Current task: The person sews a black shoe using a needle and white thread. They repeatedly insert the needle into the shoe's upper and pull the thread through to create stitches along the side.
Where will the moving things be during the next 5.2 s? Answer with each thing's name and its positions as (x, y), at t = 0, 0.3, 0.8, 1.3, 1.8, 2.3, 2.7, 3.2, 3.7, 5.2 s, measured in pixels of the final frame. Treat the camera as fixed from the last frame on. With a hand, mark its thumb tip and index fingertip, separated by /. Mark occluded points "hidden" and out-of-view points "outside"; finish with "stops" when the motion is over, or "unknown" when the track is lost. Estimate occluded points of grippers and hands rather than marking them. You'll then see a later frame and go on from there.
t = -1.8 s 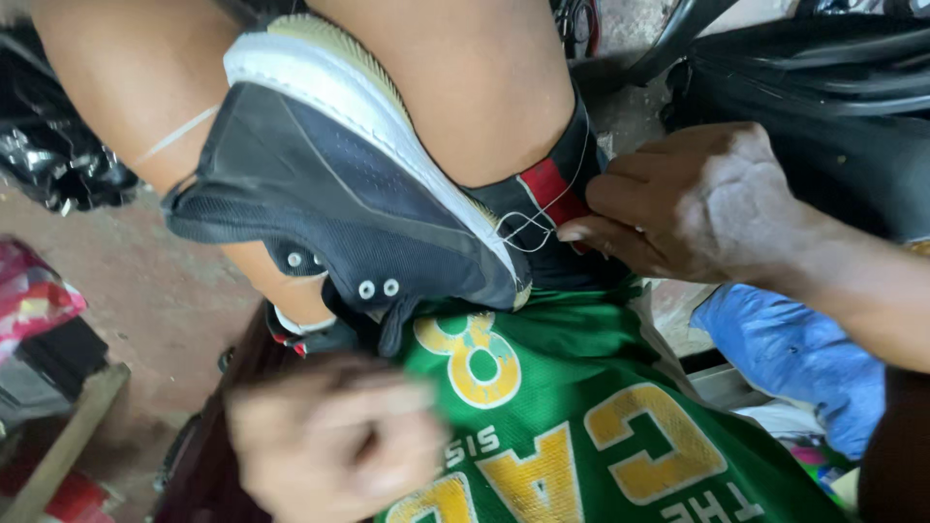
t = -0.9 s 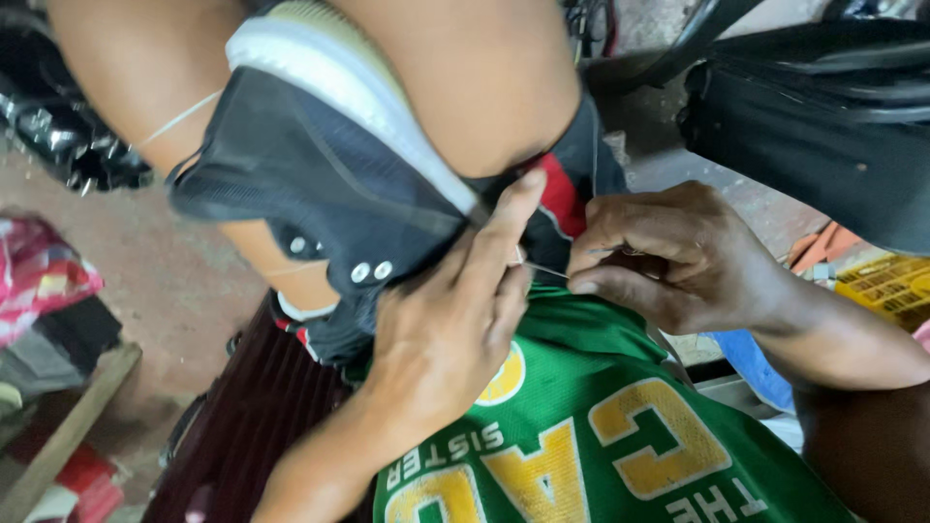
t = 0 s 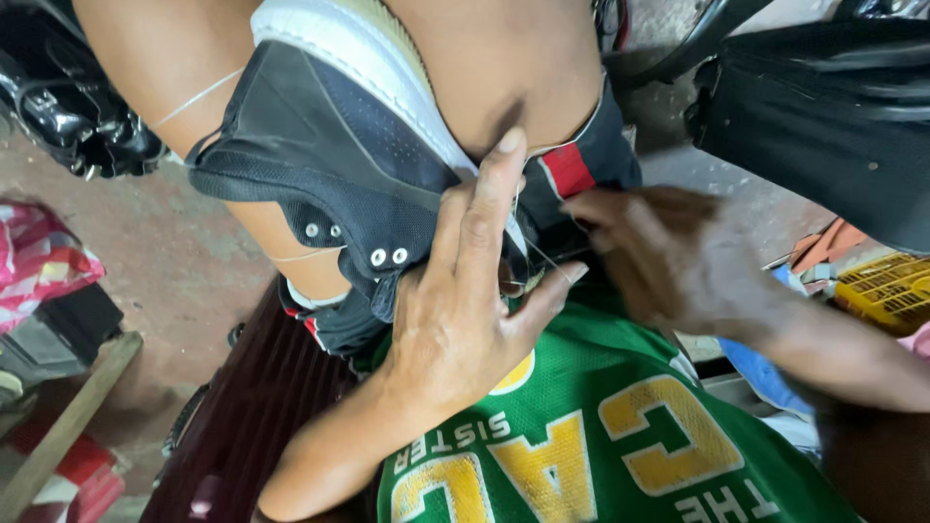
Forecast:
black sneaker with white sole: (349, 151) (361, 152) (354, 152) (357, 149) (354, 151) (356, 151) (357, 154) (332, 128) (352, 127) (346, 148)
sewing awl needle: (618, 238) (630, 228) (544, 231) (544, 224) (536, 231) (577, 230) (618, 228) hidden hidden (503, 221)
white thread: (543, 256) (532, 219) (308, 265) (517, 145) (518, 151) (522, 223) (530, 224) (528, 159) (521, 209) (534, 190)
left hand: (575, 274)/(497, 136) (384, 278)/(338, 223) (246, 268)/(221, 336) (380, 265)/(371, 244) (408, 247)/(402, 227) (400, 244)/(385, 243) (405, 271)/(399, 245) (420, 264)/(405, 255) (447, 305)/(418, 231) (439, 251)/(438, 238)
right hand: (609, 239)/(589, 208) (637, 228)/(598, 183) (490, 273)/(506, 182) (495, 279)/(504, 165) (490, 280)/(496, 173) (521, 286)/(510, 163) (544, 224)/(573, 230) (451, 209)/(489, 225) (608, 136)/(558, 180) (556, 260)/(517, 221)

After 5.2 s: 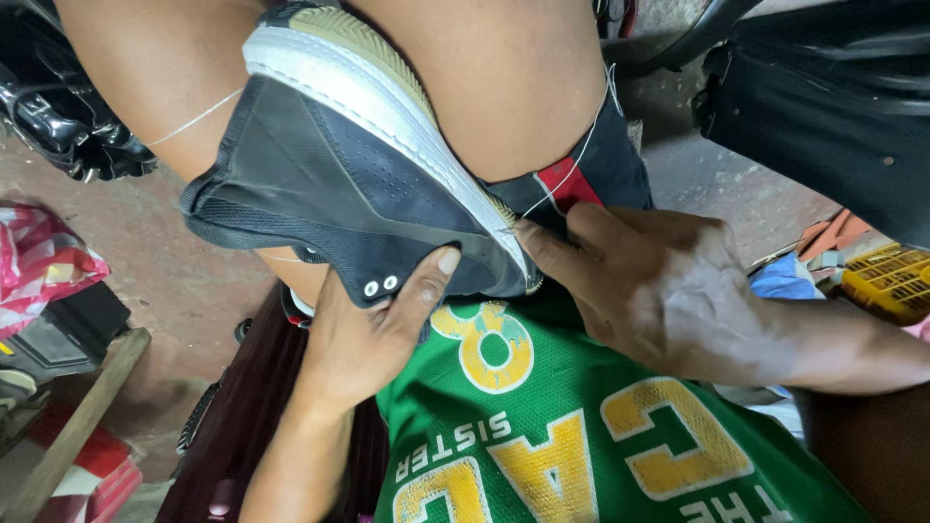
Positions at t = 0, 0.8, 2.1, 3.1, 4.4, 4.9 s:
black sneaker with white sole: (349, 166) (362, 161) (423, 151) (367, 154) (362, 165) (358, 151)
sewing awl needle: (514, 230) (491, 218) (559, 202) (517, 220) (593, 196) (565, 233)
white thread: (546, 198) (546, 198) (387, 276) (518, 233) (553, 206) (558, 230)
left hand: (447, 263)/(447, 249) (445, 244)/(450, 230) (350, 291)/(331, 294) (429, 252)/(432, 233) (372, 285)/(349, 263) (528, 257)/(526, 227)
right hand: (570, 270)/(529, 231) (552, 243)/(522, 223) (568, 207)/(570, 189) (535, 232)/(539, 223) (599, 204)/(687, 185) (579, 251)/(642, 216)

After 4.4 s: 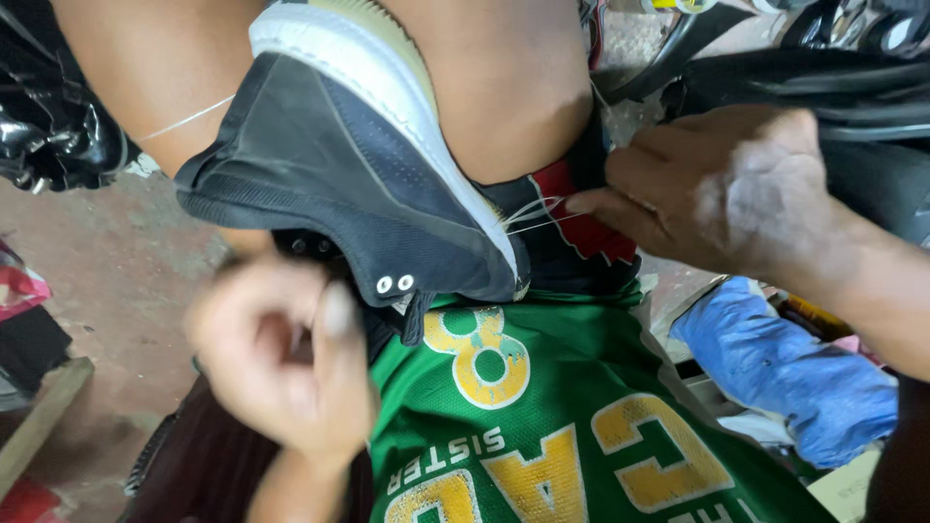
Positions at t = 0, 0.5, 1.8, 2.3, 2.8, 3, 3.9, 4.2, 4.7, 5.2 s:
sewing awl needle: (570, 203) (544, 239) hidden hidden (569, 248) (545, 236) (558, 268) (541, 233) hidden hidden
white thread: (532, 215) (538, 234) (537, 201) (537, 215) (527, 228) (512, 200) (516, 221) (533, 244) (498, 179) (536, 264)
left hand: (360, 285)/(338, 262) (512, 259)/(511, 229) (557, 303)/(485, 171) (565, 284)/(490, 148) (399, 272)/(382, 252) (382, 278)/(365, 288) (412, 270)/(403, 250) (410, 268)/(405, 240) (401, 278)/(401, 258) (405, 267)/(399, 243)
right hand: (575, 210)/(653, 193) (558, 255)/(613, 223) (746, 70)/(752, 34) (591, 260)/(575, 225) (547, 311)/(542, 208) (487, 291)/(504, 190) (539, 300)/(526, 174) (548, 255)/(563, 235) (515, 278)/(519, 209) (541, 263)/(526, 201)

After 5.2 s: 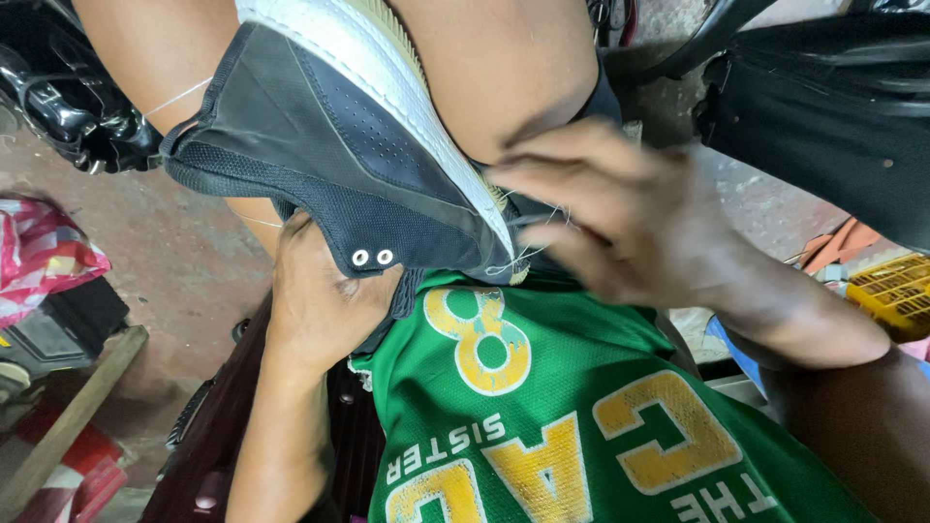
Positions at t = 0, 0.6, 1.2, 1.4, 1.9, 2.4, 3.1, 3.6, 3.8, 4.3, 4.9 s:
black sneaker with white sole: (334, 139) (338, 138) (328, 126) (326, 108) (350, 126) (349, 131) (348, 129) (348, 133) (349, 132) (353, 132) (375, 131)
sewing awl needle: hidden (597, 176) (487, 191) (474, 187) (502, 204) (525, 217) (505, 205) (504, 197) (497, 193) (476, 201) (510, 189)
white thread: (526, 244) (528, 228) (533, 131) (525, 114) (511, 158) (511, 158) (511, 158) (511, 158) (511, 158) (511, 158) (341, 272)
left hand: (399, 245)/(393, 222) (398, 246)/(404, 220) (416, 239)/(411, 210) (413, 248)/(405, 230) (467, 279)/(435, 222) (432, 237)/(433, 223) (433, 239)/(438, 222) (440, 241)/(444, 234) (446, 239)/(450, 233) (438, 230)/(442, 220) (278, 285)/(289, 285)
right hand: (525, 242)/(510, 177) (564, 199)/(578, 220) (437, 194)/(473, 209) (414, 169)/(456, 189) (796, 37)/(680, 71) (562, 224)/(529, 203) (569, 232)/(521, 195) (581, 251)/(521, 196) (561, 236)/(517, 195) (547, 236)/(502, 194) (533, 189)/(539, 198)

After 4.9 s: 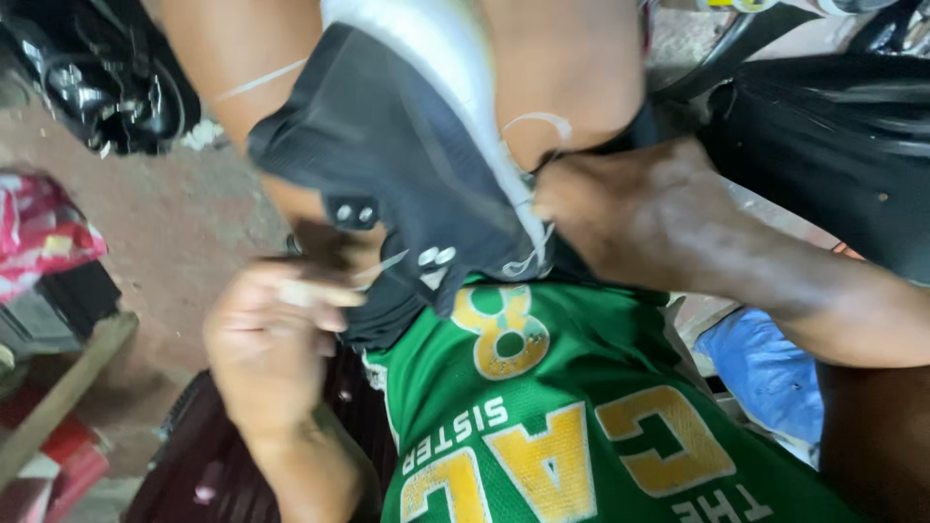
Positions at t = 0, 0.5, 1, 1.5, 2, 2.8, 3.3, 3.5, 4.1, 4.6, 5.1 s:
black sneaker with white sole: (410, 139) (460, 138) (424, 131) (393, 146) (399, 142) (398, 144) (402, 135) (391, 136) (395, 143) stops
sewing awl needle: (529, 200) (567, 187) (545, 197) (527, 211) (552, 214) (596, 220) (563, 222) (551, 223) (608, 191) (655, 165) (614, 189)
white thread: (381, 267) (401, 234) (527, 178) (523, 179) (522, 175) (564, 202) (581, 200) (549, 240) (573, 250) (547, 246) (598, 207)
left hand: (308, 277)/(316, 277) (389, 260)/(348, 201) (386, 239)/(399, 235) (436, 242)/(429, 206) (441, 243)/(443, 221) (500, 319)/(488, 309) (530, 258)/(531, 233) (501, 275)/(486, 199) (582, 290)/(509, 155) (589, 288)/(502, 142) (355, 271)/(355, 231)
right hand: (550, 202)/(555, 211) (573, 193)/(588, 193) (553, 203)/(562, 193) (532, 225)/(549, 208) (557, 216)/(551, 213) (600, 221)/(673, 211) (561, 280)/(565, 212) (561, 235)/(548, 196) (594, 190)/(593, 164) (720, 151)/(721, 96) (669, 240)/(643, 168)

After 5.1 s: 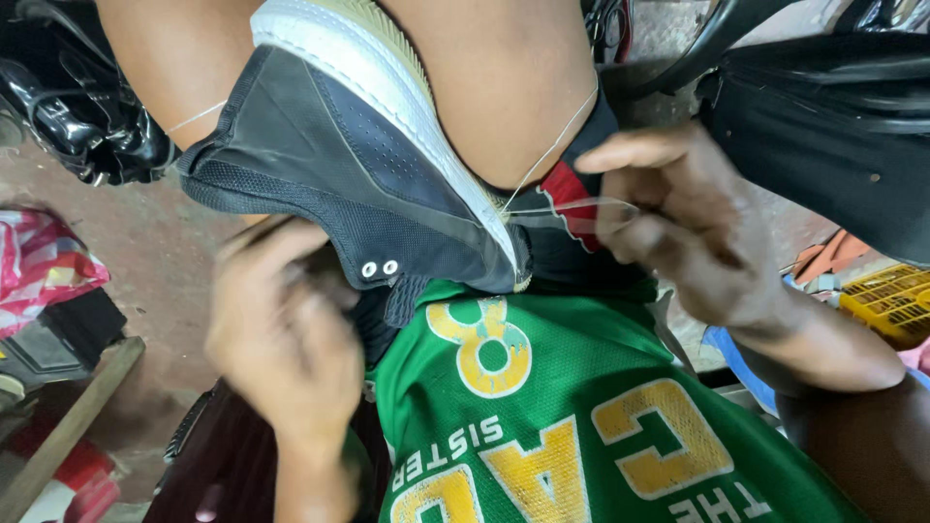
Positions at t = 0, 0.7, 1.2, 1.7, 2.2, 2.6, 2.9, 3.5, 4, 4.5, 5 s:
black sneaker with white sole: (352, 154) (349, 157) (347, 162) (345, 160) (334, 151) (337, 171) (349, 157) (348, 162) (344, 162) (344, 156) (330, 151)
sewing awl needle: (578, 187) (522, 226) (533, 211) (546, 193) hidden hidden hidden (489, 224) (483, 225) (483, 211) (450, 209)
white thread: (546, 208) (256, 266) (519, 189) (521, 215) (515, 147) (542, 122) (501, 198) (533, 191) stops
left hand: (317, 286)/(315, 246) (195, 272)/(180, 308) (404, 264)/(400, 242) (399, 263)/(392, 238) (415, 276)/(407, 233) (412, 295)/(403, 251) (412, 311)/(405, 244) (414, 254)/(414, 237) (411, 252)/(402, 227) (422, 248)/(426, 242) (409, 243)/(413, 232)
right hand: (623, 236)/(595, 165) (470, 278)/(476, 173) (541, 281)/(517, 161) (538, 217)/(567, 217) (429, 228)/(475, 237) (445, 207)/(490, 226) (599, 141)/(552, 187) (542, 241)/(501, 215) (535, 248)/(497, 220) (535, 256)/(497, 202) (505, 238)/(471, 213)

